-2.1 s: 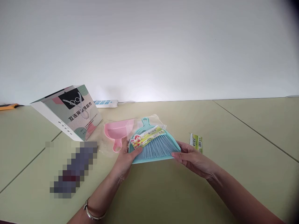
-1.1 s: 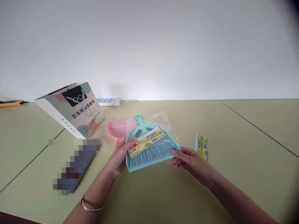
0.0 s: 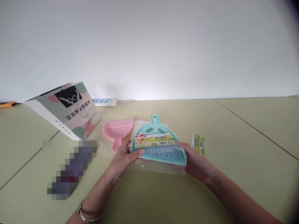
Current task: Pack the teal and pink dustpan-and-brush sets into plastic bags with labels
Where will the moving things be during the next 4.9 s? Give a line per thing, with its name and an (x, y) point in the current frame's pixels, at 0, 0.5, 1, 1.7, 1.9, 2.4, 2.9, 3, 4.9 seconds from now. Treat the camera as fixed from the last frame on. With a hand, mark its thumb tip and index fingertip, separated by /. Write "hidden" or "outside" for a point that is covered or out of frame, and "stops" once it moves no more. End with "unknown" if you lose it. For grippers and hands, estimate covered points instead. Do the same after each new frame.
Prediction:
teal dustpan: (157, 143) (159, 142) (158, 139) (184, 125) (221, 123) (227, 129) (233, 135) stops
teal hand brush: (157, 141) (159, 139) (158, 137) (183, 122) (220, 121) (226, 127) (233, 133) stops
pink dustpan: (118, 131) (118, 131) (118, 131) (118, 131) (118, 131) (118, 131) (118, 131) (118, 131) (145, 171)
pink brush with white bristles: (146, 126) (146, 126) (146, 126) (146, 126) (146, 126) (150, 135) (151, 134) (154, 132) hidden
green and yellow paper label: (155, 140) (156, 139) (154, 139) (181, 125) (217, 123) (223, 127) (230, 132) stops
clear plastic bag: (157, 147) (158, 147) (156, 143) (183, 126) (221, 124) (226, 129) (232, 135) stops
left hand: (146, 149)/(139, 135) (138, 163)/(142, 138) (140, 145)/(138, 146) (139, 146)/(132, 135) (145, 154)/(145, 146) (146, 157)/(147, 157) (145, 156)/(150, 159) (146, 158)/(151, 161) (132, 133)/(140, 133)
right hand: (174, 140)/(165, 140) (175, 149)/(167, 138) (165, 163)/(169, 135) (197, 132)/(196, 123) (232, 129)/(231, 123) unknown

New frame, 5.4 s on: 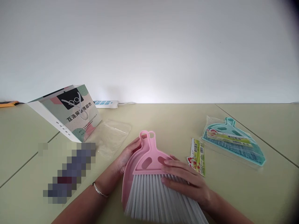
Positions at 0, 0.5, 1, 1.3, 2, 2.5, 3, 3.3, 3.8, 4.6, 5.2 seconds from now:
pink dustpan: (146, 177) (148, 177) (148, 177) (150, 177) (153, 174) (152, 171) (150, 173) (149, 174) (148, 177) (151, 169) (150, 156)
pink brush with white bristles: (154, 174) (152, 171) (150, 170) (150, 170) (150, 166) (149, 164) (148, 167) (146, 168) (145, 172) (148, 164) (147, 154)
green and yellow paper label: (197, 157) (197, 157) (197, 157) (197, 157) (197, 157) (197, 157) (197, 157) (197, 157) (197, 157) (181, 158) (169, 158)
left hand: (146, 139)/(154, 143) (147, 144)/(151, 145) (150, 151)/(153, 148) (149, 151)/(152, 149) (147, 146)/(143, 155) (148, 145)/(142, 153) (148, 146)/(145, 154) (149, 146)/(146, 154) (147, 146)/(146, 153) (147, 154)/(147, 147) (145, 145)/(146, 143)
right hand: (172, 182)/(160, 179) (168, 182)/(153, 177) (166, 175)/(156, 158) (169, 159)/(160, 150) (162, 165)/(155, 155) (160, 164)/(153, 151) (159, 169)/(152, 152) (158, 174)/(151, 152) (157, 179)/(150, 154) unknown

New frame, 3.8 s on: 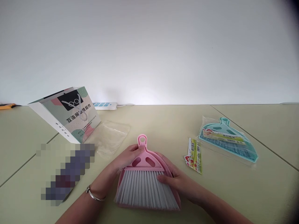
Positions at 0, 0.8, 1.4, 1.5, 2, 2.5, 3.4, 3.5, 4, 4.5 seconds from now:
pink dustpan: (147, 175) (150, 168) (149, 155) (150, 156) (150, 154) (162, 148) (162, 154) (162, 153) (162, 150) (162, 148)
pink brush with white bristles: (144, 169) (147, 162) (147, 152) (148, 152) (149, 151) (160, 145) (159, 151) (159, 150) (159, 146) (160, 145)
green and yellow paper label: (194, 156) (179, 156) (167, 156) (156, 161) (154, 159) (163, 152) stops
clear plastic bag: (112, 138) (112, 138) (112, 138) (112, 138) (112, 138) (112, 136) (138, 131) (141, 131) (149, 134) (153, 132)
left hand: (146, 145)/(145, 153) (146, 153)/(146, 146) (144, 144)/(144, 143) (146, 144)/(146, 143) (151, 155)/(146, 144) (132, 141)/(125, 131) (139, 143)/(141, 144) (142, 146)/(144, 145) (148, 155)/(153, 154) (148, 147)/(144, 140)

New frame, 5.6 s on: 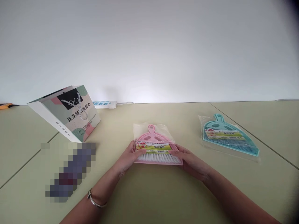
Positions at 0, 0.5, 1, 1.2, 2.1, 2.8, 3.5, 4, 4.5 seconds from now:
pink dustpan: (156, 147) (154, 138) (155, 137) (156, 138) (158, 136) (151, 137) (154, 148) (153, 168) (217, 113)
pink brush with white bristles: (154, 144) (152, 135) (153, 134) (155, 135) (156, 133) (150, 134) (152, 144) (151, 165) (211, 110)
green and yellow paper label: (154, 147) (153, 137) (153, 137) (154, 139) (157, 141) (154, 143) (162, 154) (166, 170) (187, 140)
clear plastic bag: (154, 140) (154, 138) (155, 139) (156, 138) (158, 136) (155, 138) (154, 145) (142, 159) (114, 128)
left hand: (148, 148)/(145, 140) (146, 147)/(144, 140) (145, 153)/(144, 139) (143, 145)/(146, 145) (145, 145)/(139, 134) (144, 141)/(130, 129) (130, 130)/(129, 136) (132, 135)/(131, 141) (116, 127)/(104, 118)
right hand: (167, 152)/(161, 143) (169, 149)/(167, 147) (169, 147)/(170, 150) (168, 154)/(173, 135) (170, 144)/(170, 144) (170, 148)/(172, 146) (170, 148)/(168, 145) (169, 154)/(162, 148) (213, 130)/(235, 131)

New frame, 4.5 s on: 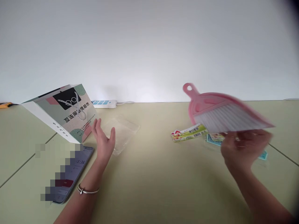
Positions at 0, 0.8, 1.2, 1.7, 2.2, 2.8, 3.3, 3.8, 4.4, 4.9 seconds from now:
teal dustpan: (236, 139) (236, 139) (236, 139) (236, 139) (236, 139) (231, 135) (235, 139) (205, 121) (145, 149) (154, 152)
teal hand brush: (232, 136) (232, 136) (232, 136) (232, 136) (232, 136) (230, 133) (234, 137) (204, 118) (143, 145) (153, 148)
pink dustpan: (223, 113) (156, 169) (157, 164) (80, 145) (114, 133) (117, 130) stops
pink brush with white bristles: (217, 111) (161, 166) (166, 163) (170, 140) (150, 136) stops
green and yellow paper label: (216, 137) (216, 137) (216, 137) (216, 137) (216, 137) (228, 136) (235, 139) (205, 119) (148, 151) (172, 163)
clear plastic bag: (220, 142) (220, 142) (220, 142) (220, 142) (220, 142) (228, 136) (234, 140) (205, 122) (148, 160) (128, 137)
left hand: (115, 128)/(102, 118) (150, 170)/(155, 153) (159, 184)/(163, 161) (126, 141)/(119, 132) (118, 137)/(119, 135) (115, 142)/(122, 133) (123, 137)/(127, 131) (133, 140)/(135, 133) (125, 134)/(123, 139) (97, 128)/(102, 133)
right hand: (219, 133)/(244, 133) (175, 153)/(175, 144) (168, 164)/(163, 157) (168, 149)/(165, 151) (154, 142)/(147, 145) (225, 140)/(246, 141) (246, 142)/(265, 146) (222, 128)/(224, 130) (171, 149)/(173, 150) (171, 150)/(170, 147)

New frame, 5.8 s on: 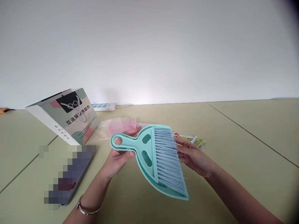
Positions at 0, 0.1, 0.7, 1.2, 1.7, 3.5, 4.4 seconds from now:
teal dustpan: (156, 157) (156, 155) (117, 128) (118, 130) (143, 154) (164, 171) (162, 200)
teal hand brush: (154, 154) (155, 153) (168, 122) (154, 133) (156, 131) (156, 131) hidden
left hand: (136, 151)/(139, 135) (136, 152)/(138, 138) (120, 135)/(110, 129) (116, 133)/(108, 132) (120, 132)/(121, 128) (146, 145)/(146, 135) (147, 154)/(151, 145)
right hand: (173, 143)/(167, 138) (176, 139)/(170, 133) (170, 131)/(165, 130) (158, 137)/(148, 136) (171, 139)/(166, 136) (174, 149)/(167, 143) unknown

